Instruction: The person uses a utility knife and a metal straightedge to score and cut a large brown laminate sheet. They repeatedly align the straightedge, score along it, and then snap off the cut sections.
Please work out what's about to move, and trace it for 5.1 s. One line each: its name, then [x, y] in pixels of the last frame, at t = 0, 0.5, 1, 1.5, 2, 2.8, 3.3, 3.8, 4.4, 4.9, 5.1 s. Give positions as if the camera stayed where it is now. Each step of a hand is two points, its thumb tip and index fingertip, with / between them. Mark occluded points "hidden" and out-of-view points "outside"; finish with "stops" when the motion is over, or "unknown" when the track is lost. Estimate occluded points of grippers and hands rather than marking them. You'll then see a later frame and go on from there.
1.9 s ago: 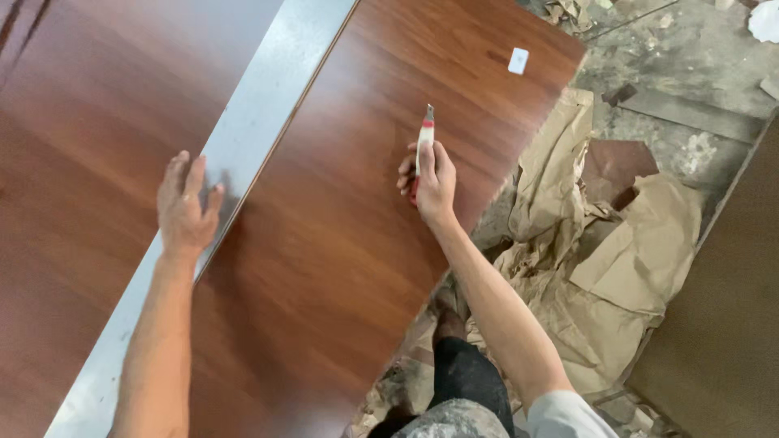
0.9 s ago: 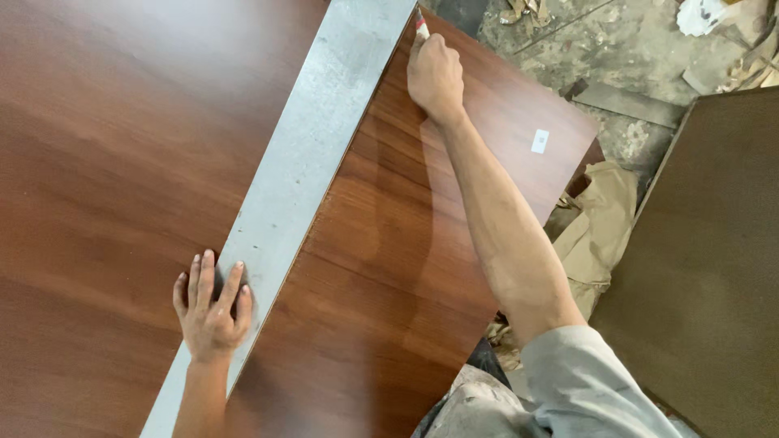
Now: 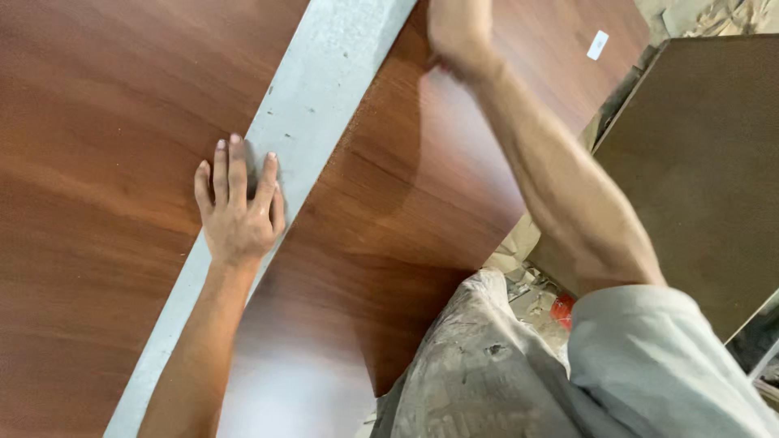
red and white utility knife: outside [356, 83] [314, 160] [277, 228] [244, 289] [205, 371] [181, 421] [188, 390] [186, 368] outside outside
left hand: [272, 181]/[271, 154] [236, 165]/[242, 137] [159, 319]/[138, 294] [212, 298]/[203, 271] [213, 294]/[179, 273] [159, 368]/[142, 357] unknown
right hand: outside/[428, 22] [352, 87]/[357, 107] [357, 70]/[363, 87] [328, 185]/[338, 197] [239, 302]/[255, 299] [226, 311]/[240, 308] [174, 426]/[192, 423] [182, 402]/[189, 396] [187, 378]/[196, 373] outside outside

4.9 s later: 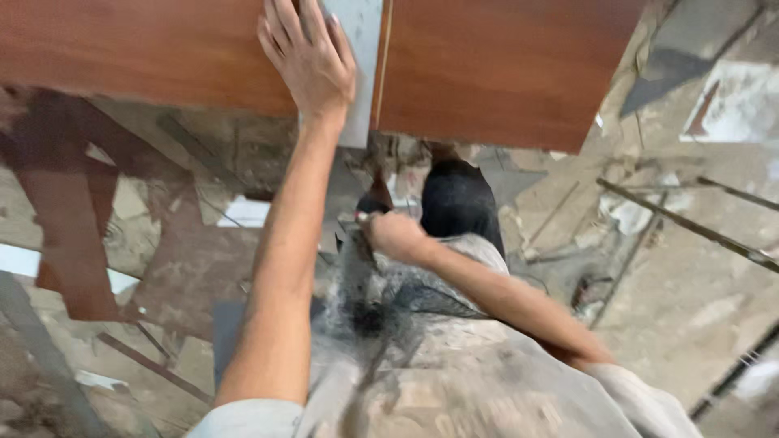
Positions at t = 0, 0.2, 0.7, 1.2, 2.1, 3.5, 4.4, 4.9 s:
red and white utility knife: [364, 218] [431, 157] [546, 123] [540, 137] [634, 49] outside outside outside
brown laminate strip with white sticker: [499, 61] [499, 61] [499, 61] [499, 61] outside hidden [609, 32] outside
right hand: [383, 213]/[381, 203] [433, 168]/[445, 176] [533, 123]/[547, 124] [525, 142]/[528, 141] [599, 82]/[621, 39] outside outside outside

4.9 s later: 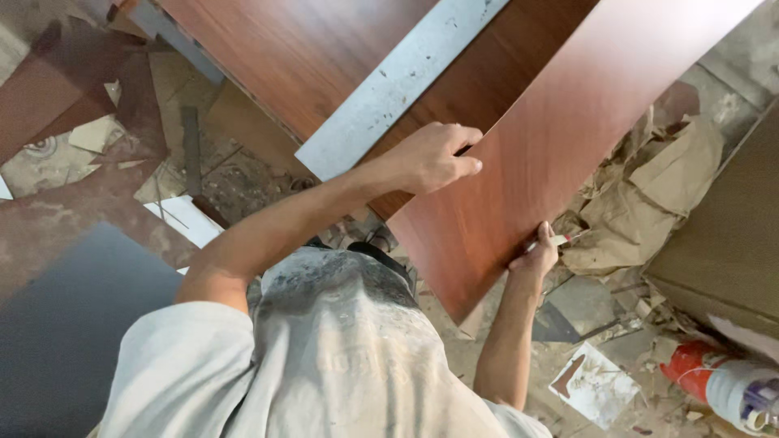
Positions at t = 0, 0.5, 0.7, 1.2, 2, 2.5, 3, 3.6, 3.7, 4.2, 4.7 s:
red and white utility knife: [556, 241] [423, 23] outside [391, 170] [447, 275] [413, 260] [429, 297] [526, 331] [544, 316] [579, 230] [572, 125]
brown laminate strip with white sticker: [572, 122] outside outside outside outside stops
left hand: [470, 164]/[466, 150] [121, 71]/[167, 35] [156, 55]/[151, 41] outside [191, 0]/outside [413, 222]/[422, 204] [428, 190]/[429, 165] [435, 188]/[428, 165] [435, 187]/[425, 163] [442, 192]/[428, 171] [480, 114]/[480, 96]
right hand: [546, 221]/[546, 214] [404, 1]/[408, 2] outside [387, 151]/[383, 149] [444, 267]/[457, 277] [409, 264]/[429, 256] [425, 289]/[428, 282] [536, 321]/[528, 316] [553, 305]/[541, 303] [576, 227]/[570, 226] [574, 132]/[573, 124]

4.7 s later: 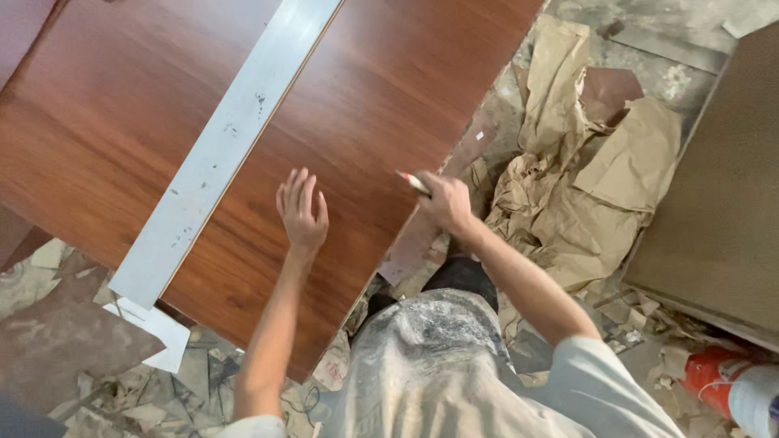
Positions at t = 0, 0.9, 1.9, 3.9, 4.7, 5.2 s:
red and white utility knife: [416, 183] outside hidden [437, 1] [319, 108] [318, 103]
left hand: [319, 193]/[311, 177] [310, 31]/[303, 8] [326, 31]/[319, 8] [251, 151]/[245, 132] [242, 140]/[234, 122] [198, 211]/[190, 191]
right hand: [419, 189]/[417, 181] outside unknown

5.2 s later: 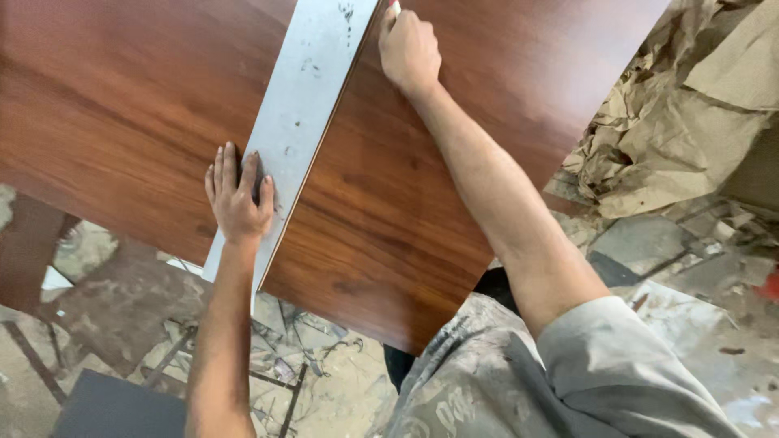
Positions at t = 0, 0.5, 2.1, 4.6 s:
red and white utility knife: [394, 7] hidden hidden [350, 284]
left hand: [269, 175]/[254, 151] [292, 175]/[281, 147] [282, 214]/[269, 189] [279, 185]/[267, 168]
right hand: [391, 7]/[399, 28] [358, 140]/[373, 150] [343, 194]/[354, 200] [342, 298]/[350, 305]

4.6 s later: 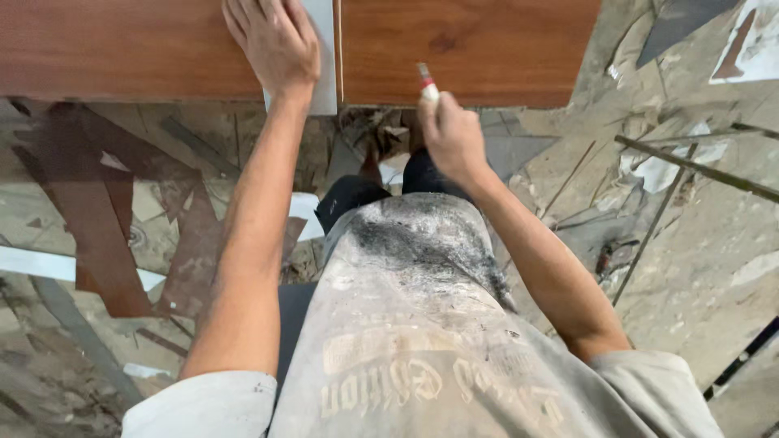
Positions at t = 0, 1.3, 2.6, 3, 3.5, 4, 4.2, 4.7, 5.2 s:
red and white utility knife: [428, 90] [590, 21] outside outside [695, 27] [687, 170] [758, 6] outside hidden
brown laminate strip: [469, 43] outside outside outside stops
right hand: [427, 110]/[438, 119] outside outside outside [692, 17]/[688, 19] [674, 157]/[663, 164] outside/[726, 5] outside outside

